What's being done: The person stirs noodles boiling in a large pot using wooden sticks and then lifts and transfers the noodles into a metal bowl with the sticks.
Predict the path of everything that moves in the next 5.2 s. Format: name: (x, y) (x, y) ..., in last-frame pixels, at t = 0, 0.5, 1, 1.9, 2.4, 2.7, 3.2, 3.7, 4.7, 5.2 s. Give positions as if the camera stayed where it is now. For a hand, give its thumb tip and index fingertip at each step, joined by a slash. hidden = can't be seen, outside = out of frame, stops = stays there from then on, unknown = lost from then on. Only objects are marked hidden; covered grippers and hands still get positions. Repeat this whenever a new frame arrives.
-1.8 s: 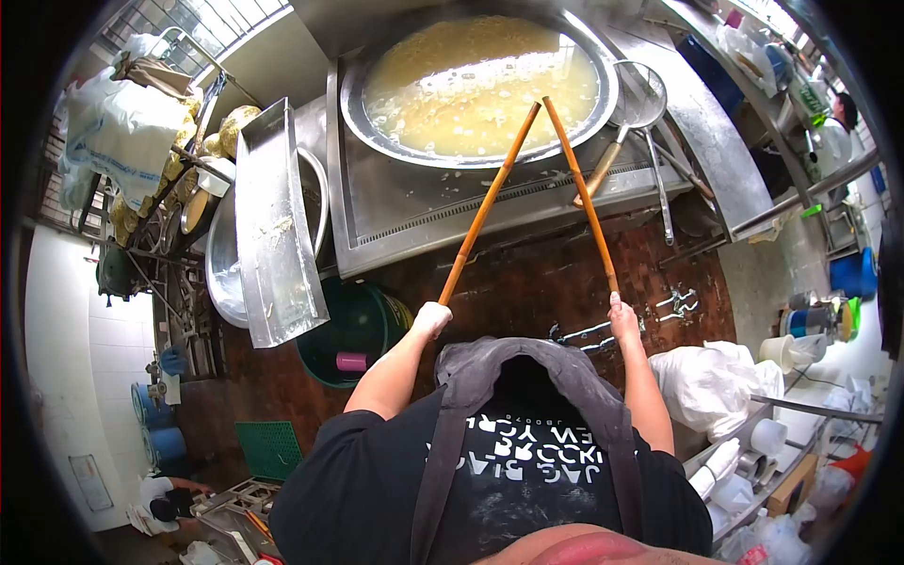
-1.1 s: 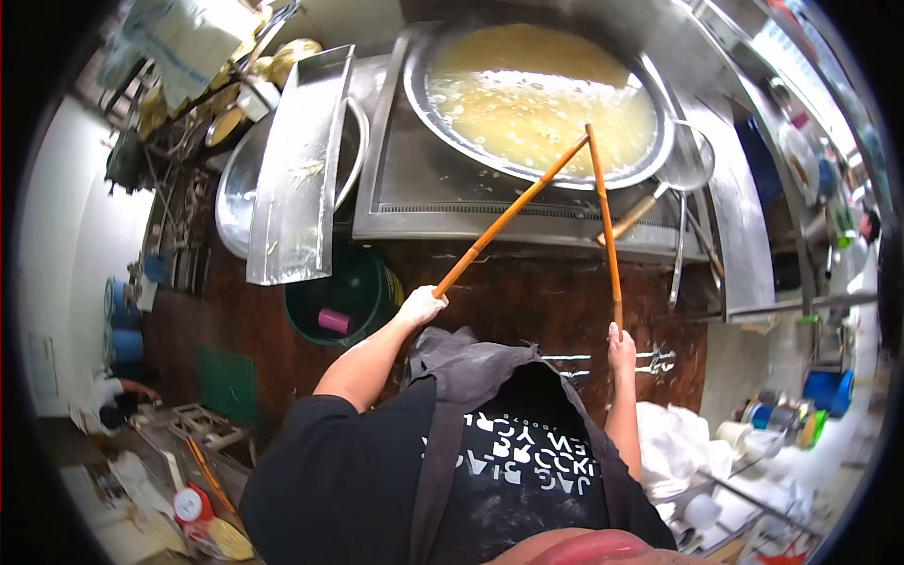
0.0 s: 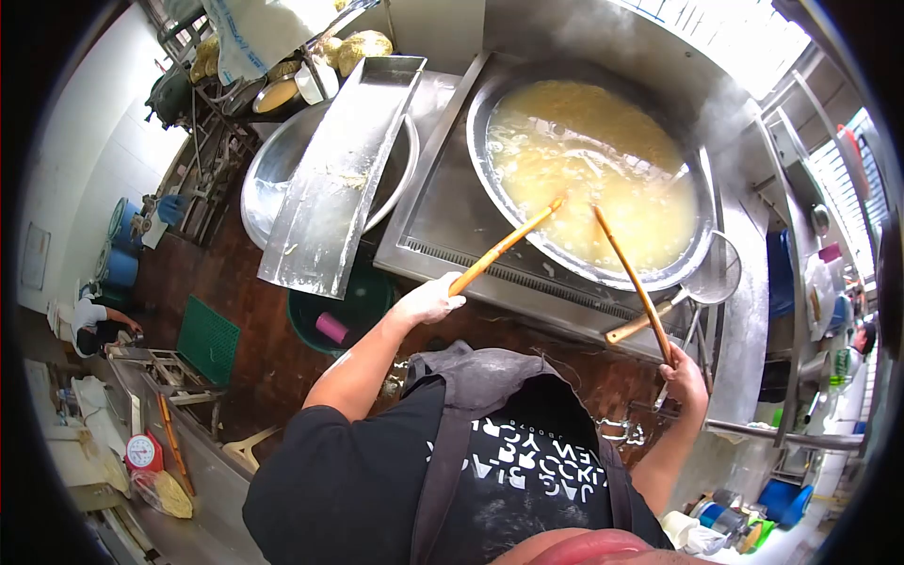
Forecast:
long wooden stick: (504, 246) (521, 251) (493, 241) (513, 265) (518, 261) stops
long wooden stick: (637, 282) (653, 282) (692, 305) (641, 265) stops
left hand: (464, 300)/(460, 275) (484, 308)/(472, 290) (436, 285)/(435, 254) (482, 318)/(484, 276) (488, 315)/(490, 275) (487, 315)/(493, 274) (485, 316)/(494, 274) (481, 320)/(491, 276) (483, 326)/(493, 280) (485, 327)/(494, 280)
right hand: (666, 366)/(668, 339) (686, 357)/(689, 330) (762, 371)/(766, 355) (667, 295)/(672, 292) (664, 294)/(672, 293) (664, 294)/(672, 293) (663, 292)/(669, 291) (663, 292)/(669, 291) (659, 299)/(668, 295) (659, 301)/(668, 299)

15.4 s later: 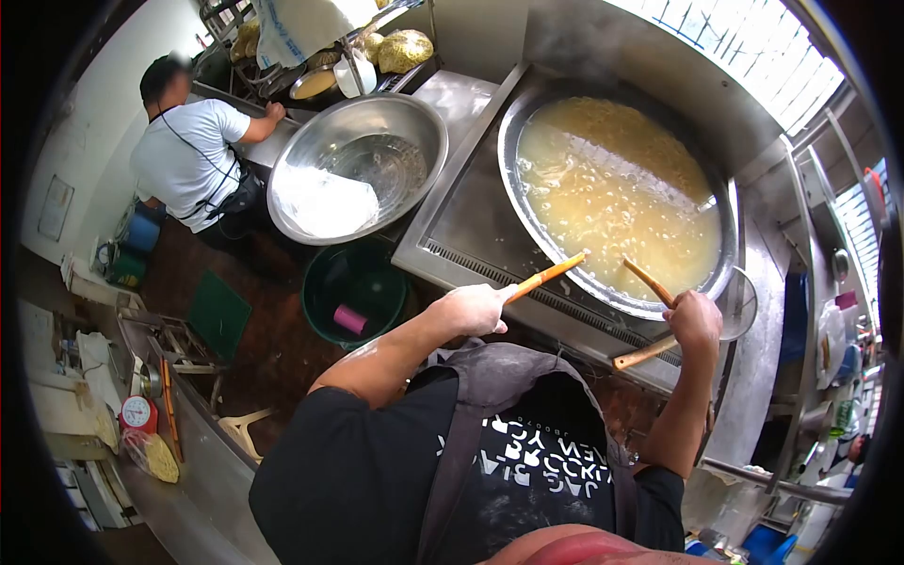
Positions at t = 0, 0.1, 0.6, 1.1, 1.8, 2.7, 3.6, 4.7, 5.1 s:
long wooden stick: (541, 277) (540, 277) (541, 277) (543, 277) (540, 277) (552, 266) (572, 277) (569, 226) (612, 238)
long wooden stick: (651, 282) (651, 283) (653, 282) (651, 282) (650, 281) (664, 278) (682, 306) (723, 338) (690, 291)
left hand: (502, 330)/(513, 290) (503, 329)/(513, 289) (505, 330)/(514, 289) (505, 330)/(515, 289) (504, 330)/(513, 288) (503, 309)/(519, 272) (517, 310)/(542, 270) (525, 224)/(536, 218) (587, 243)/(587, 237)
right hand: (668, 315)/(678, 312) (668, 315)/(678, 313) (668, 313)/(679, 311) (667, 315)/(678, 313) (667, 315)/(675, 311) (682, 310)/(688, 308) (691, 327)/(687, 327) (746, 412)/(743, 403) (695, 320)/(693, 324)

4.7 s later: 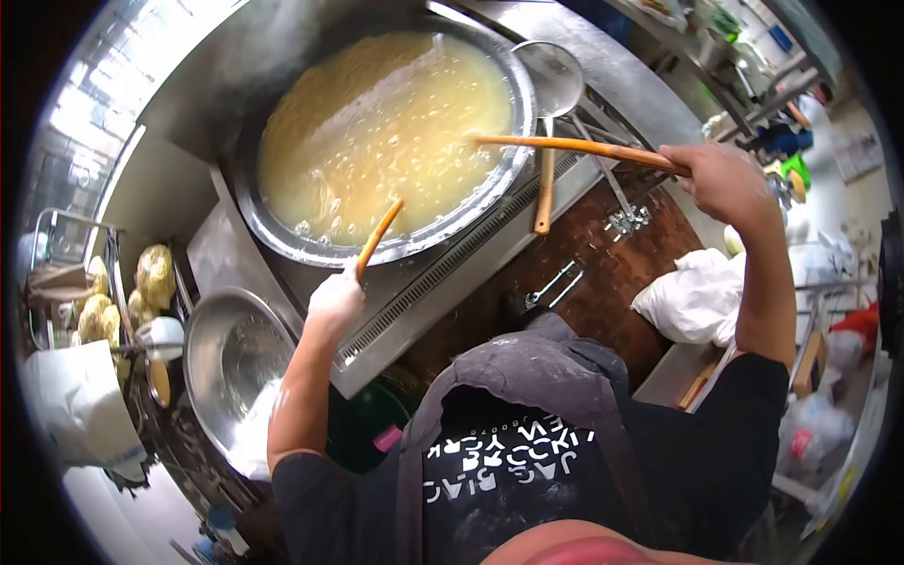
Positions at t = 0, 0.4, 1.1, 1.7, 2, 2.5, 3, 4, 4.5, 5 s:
long wooden stick: (376, 237) (411, 188) (430, 204) (326, 320) (292, 304) (341, 176) (321, 254) (309, 344) (418, 327) (515, 340)
long wooden stick: (586, 147) (509, 124) (512, 109) (530, 136) (477, 158) (405, 134) (426, 152) (440, 262) (488, 265) (543, 292)
left hand: (355, 289)/(354, 269) (402, 222)/(397, 215) (421, 255)/(411, 224) (292, 419)/(283, 376) (284, 379)/(279, 350) (338, 200)/(337, 197) (320, 322)/(309, 289) (320, 420)/(297, 385) (471, 405)/(428, 382) (568, 385)/(532, 359)
right hand: (684, 175)/(671, 167) (542, 136)/(544, 138) (554, 114)/(556, 116) (646, 185)/(644, 162) (549, 167)/(550, 162) (420, 138)/(421, 140) (458, 157)/(456, 157) (497, 306)/(505, 287) (537, 303)/(539, 299) (561, 317)/(558, 322)

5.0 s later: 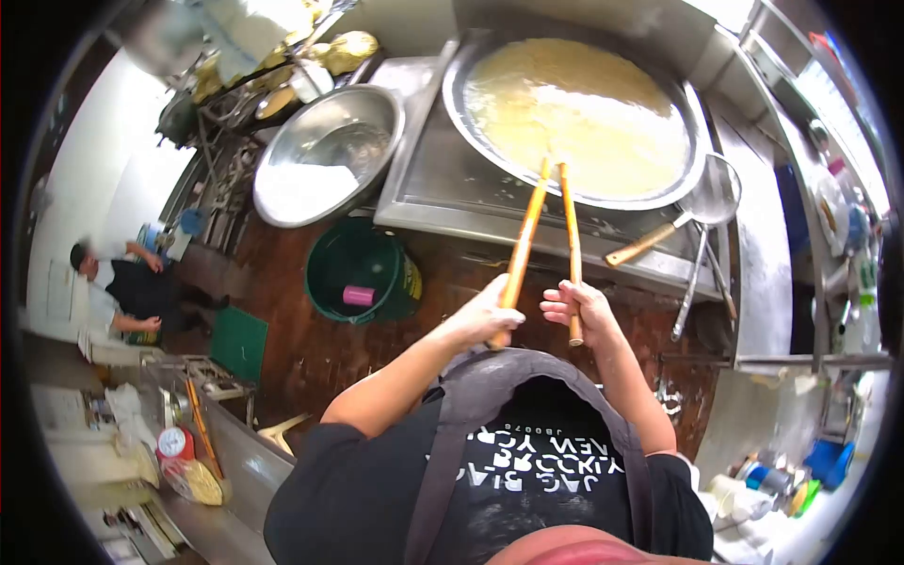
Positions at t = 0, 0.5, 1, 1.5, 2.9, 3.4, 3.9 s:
long wooden stick: (525, 243) (550, 254) (540, 257) (523, 256) (520, 248) (508, 241) (468, 205)
long wooden stick: (573, 250) (560, 250) (552, 251) (535, 254) (534, 247) (523, 242) (564, 223)
left hand: (522, 319)/(520, 278) (390, 185)/(336, 143) (351, 158)/(296, 128) (354, 160)/(307, 126) (458, 237)/(465, 228) (498, 295)/(511, 286) (440, 270)/(438, 264)
right hand: (567, 281)/(561, 286) (547, 282)/(548, 280) (539, 281)/(537, 279) (522, 291)/(521, 289) (520, 281)/(518, 280) (504, 275)/(497, 272) (573, 291)/(574, 295)

